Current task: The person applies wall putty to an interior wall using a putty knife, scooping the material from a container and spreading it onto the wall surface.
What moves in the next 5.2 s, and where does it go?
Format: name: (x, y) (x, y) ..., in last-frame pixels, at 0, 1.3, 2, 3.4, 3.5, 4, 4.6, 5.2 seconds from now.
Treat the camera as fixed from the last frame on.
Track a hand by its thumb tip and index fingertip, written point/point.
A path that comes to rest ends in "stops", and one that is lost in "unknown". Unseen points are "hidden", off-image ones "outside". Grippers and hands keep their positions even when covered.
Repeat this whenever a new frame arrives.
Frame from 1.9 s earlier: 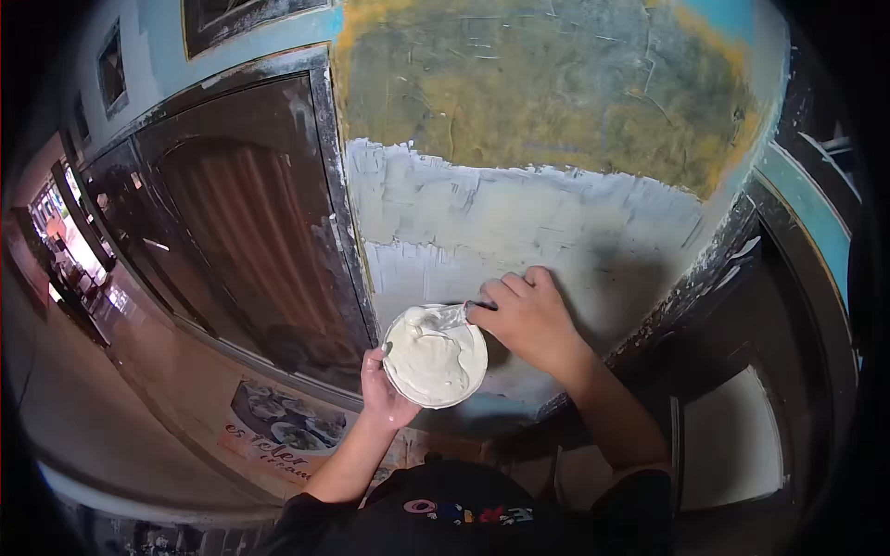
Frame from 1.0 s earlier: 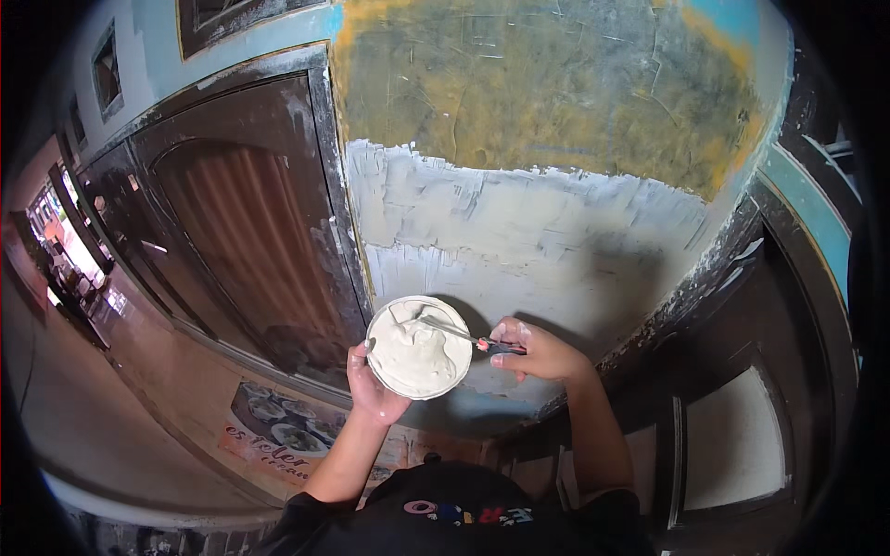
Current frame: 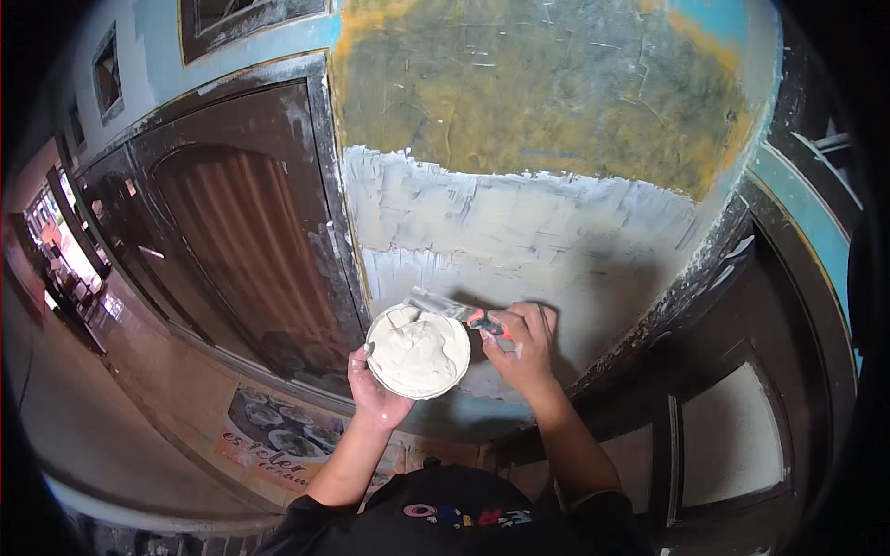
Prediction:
round white tub of putty: (417, 350) (419, 352) (429, 355) (424, 356) (422, 357) (430, 361) (436, 364) (438, 366)
putty knife with red and black handle: (470, 317) (750, 114) (746, 127) (684, 266) (690, 260) (643, 298) (616, 338) (595, 358)
left hand: (366, 346)/(403, 321) (368, 346)/(405, 321) (381, 342)/(419, 323) (378, 345)/(413, 325) (377, 344)/(412, 326) (385, 348)/(421, 331) (394, 349)/(428, 332) (394, 353)/(429, 336)
right hand: (490, 336)/(494, 316) (731, 143)/(759, 126) (730, 164)/(754, 139) (668, 285)/(696, 262) (672, 285)/(700, 262) (625, 319)/(654, 300) (598, 352)/(623, 338) (576, 374)/(597, 363)

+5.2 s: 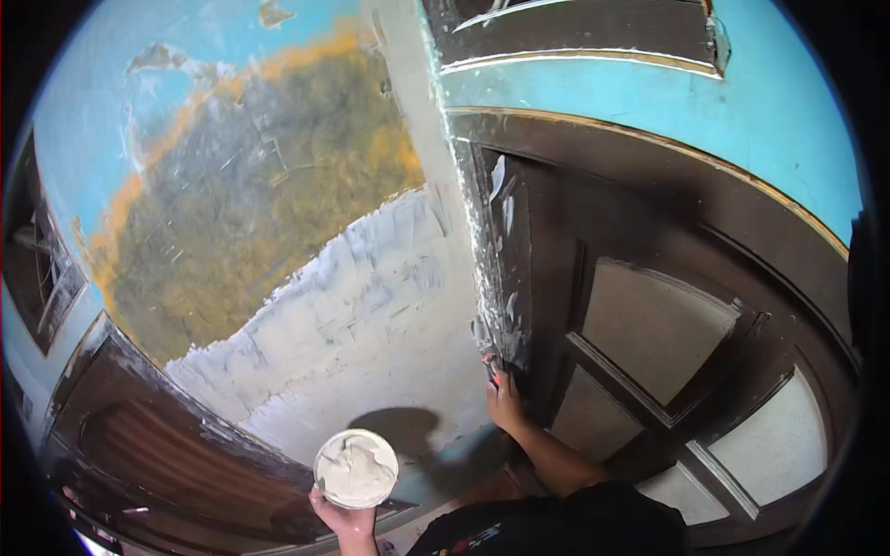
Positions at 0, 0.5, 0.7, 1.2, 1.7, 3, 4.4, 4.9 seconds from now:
round white tub of putty: (356, 468) (354, 468) (353, 469) (354, 472) (351, 464) (304, 460) (276, 468) (275, 473)
putty knife with red and black handle: (488, 356) (478, 347) (461, 299) (473, 352) (479, 351) (332, 428) (282, 425) (288, 425)
left hand: (315, 483)/(331, 452) (315, 482)/(330, 451) (314, 484)/(328, 453) (316, 488)/(331, 456) (311, 480)/(327, 447) (269, 473)/(276, 442) (246, 492)/(251, 454) (245, 493)/(251, 457)
right hand: (484, 380)/(492, 358) (476, 374)/(484, 350) (465, 338)/(474, 310) (472, 376)/(480, 352) (482, 377)/(488, 354) (355, 410)/(340, 402) (302, 415)/(293, 401) (297, 411)/(306, 425)

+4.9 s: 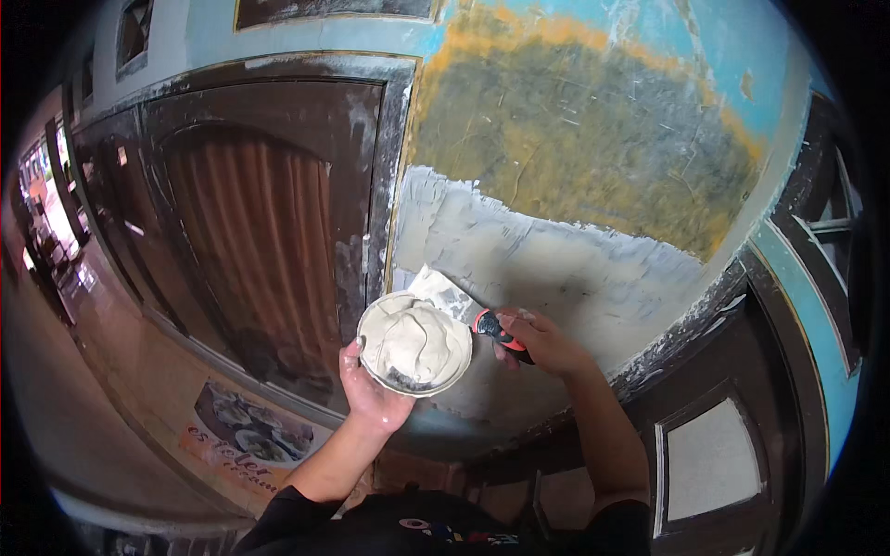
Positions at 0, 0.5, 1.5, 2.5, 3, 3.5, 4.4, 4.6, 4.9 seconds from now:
round white tub of putty: (414, 345) (398, 345) (432, 356) (424, 367) (444, 367) (438, 368) (442, 370) (432, 375) (440, 368)
putty knife with red and black handle: (477, 318) (744, 157) (785, 134) (751, 207) (792, 140) (773, 198) (736, 216) (673, 312) (588, 316)
left hand: (360, 337)/(398, 311) (343, 341)/(380, 314) (383, 347)/(415, 329) (379, 358)/(410, 339) (395, 355)/(428, 339) (394, 357)/(426, 341) (394, 357)/(427, 342) (390, 362)/(416, 347) (393, 355)/(428, 339)
right hand: (504, 316)/(490, 331) (743, 191)/(734, 174) (774, 151)/(787, 139) (739, 228)/(761, 212) (782, 164)/(794, 151) (754, 222)/(771, 210) (707, 249)/(735, 233) (648, 333)/(675, 319) (586, 353)/(604, 324)

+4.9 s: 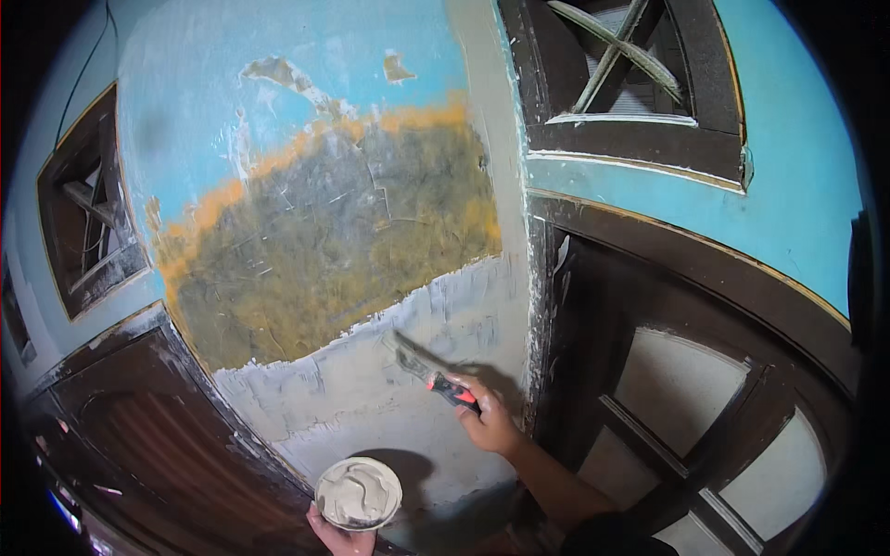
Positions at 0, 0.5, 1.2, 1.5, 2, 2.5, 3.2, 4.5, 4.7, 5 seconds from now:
round white tub of putty: (359, 493) (343, 469) (328, 481) (329, 483) (372, 488) (345, 491) (369, 502) (356, 506) (348, 505) (340, 497)
putty knife with red and black handle: (434, 381) (400, 418) (409, 443) (392, 443) (364, 439) (385, 443) (417, 486) (383, 278) (420, 99) outside
left hand: (313, 505)/(334, 478) (303, 484)/(319, 453) (303, 504)/(308, 474) (315, 515)/(312, 480) (338, 508)/(353, 479) (310, 511)/(325, 478) (336, 518)/(352, 489) (318, 529)/(327, 492) (312, 526)/(321, 488) (305, 517)/(316, 481)
right hand: (457, 410)/(455, 376) (428, 423)/(420, 411) (424, 429)/(426, 425) (404, 433)/(410, 430) (387, 428)/(390, 420) (407, 451)/(395, 432) (430, 489)/(435, 491) (411, 289)/(372, 300) (444, 120)/(416, 140) outside

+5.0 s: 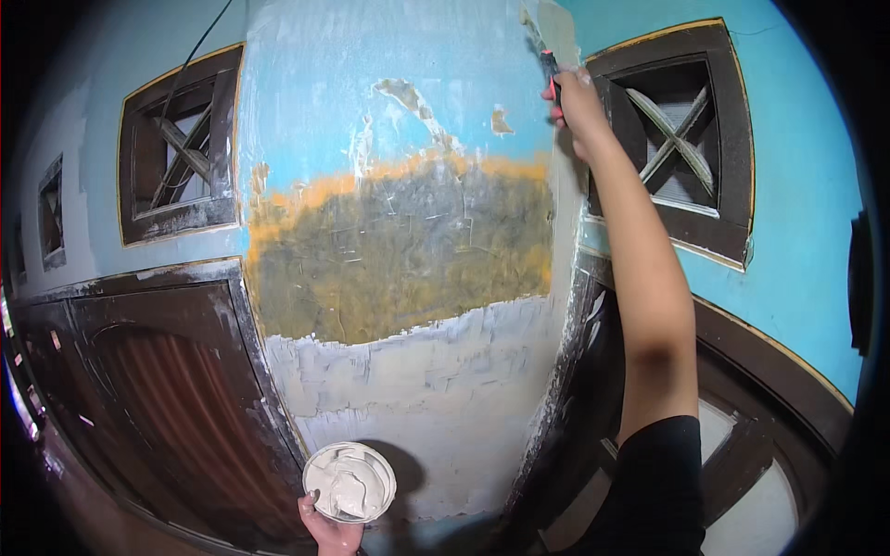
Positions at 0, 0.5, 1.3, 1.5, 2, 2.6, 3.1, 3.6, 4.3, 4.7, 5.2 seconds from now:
round white tub of putty: (349, 482) (348, 472) (371, 492) (366, 493) (362, 490) (378, 491) (365, 497) (379, 488) (377, 491) (374, 506) (378, 516)
putty knife with red and black handle: (547, 54) (544, 27) (541, 121) (559, 81) (544, 74) (566, 127) (535, 38) (558, 139) (574, 121) (543, 164) (549, 173)
left hand: (310, 494)/(328, 463) (308, 482)/(324, 458) (332, 503)/(351, 474) (326, 504)/(344, 475) (333, 504)/(345, 476) (338, 500)/(360, 474) (328, 505)/(343, 486) (338, 495)/(359, 470) (336, 502)/(357, 476) (336, 516)/(355, 489) (337, 525)/(356, 496)
right hand: (558, 73)/(551, 70) (540, 38)/(553, 28) (538, 146)/(549, 127) (556, 98)/(568, 81) (542, 96)/(553, 75) (554, 152)/(573, 130) (532, 53)/(543, 40) (549, 160)/(566, 136) (560, 148)/(577, 132) (538, 197)/(550, 174) (539, 211)/(554, 187)

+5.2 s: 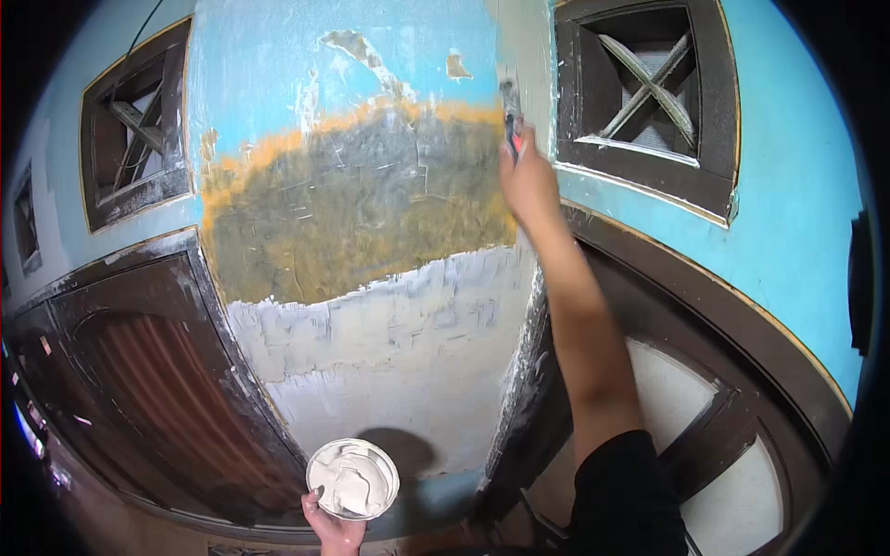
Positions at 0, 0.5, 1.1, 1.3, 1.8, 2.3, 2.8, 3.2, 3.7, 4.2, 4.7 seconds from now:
round white tub of putty: (352, 480) (345, 485) (337, 470) (325, 471) (321, 465) (318, 461) (320, 465) (339, 463) (339, 465) (325, 456) (313, 454)
putty knife with red and black handle: (513, 118) (487, 301) (410, 401) (417, 406) (371, 416) (351, 443) (377, 434) (379, 429) (379, 443) (372, 448) (351, 443)
left hand: (312, 491)/(329, 460) (307, 498)/(325, 463) (294, 483)/(315, 451) (284, 488)/(303, 456) (284, 474)/(298, 447) (286, 473)/(296, 448) (289, 478)/(302, 453) (305, 473)/(325, 449) (300, 472)/(323, 447) (292, 468)/(311, 441) (286, 467)/(302, 441)
right hand: (503, 157)/(519, 133) (484, 334)/(491, 310) (437, 405)/(422, 391) (437, 411)/(424, 396) (397, 397)/(381, 397) (381, 441)/(369, 430) (405, 431)/(386, 425) (408, 426)/(386, 420) (409, 437)/(388, 430) (403, 443)/(382, 436) (376, 432)/(359, 428)

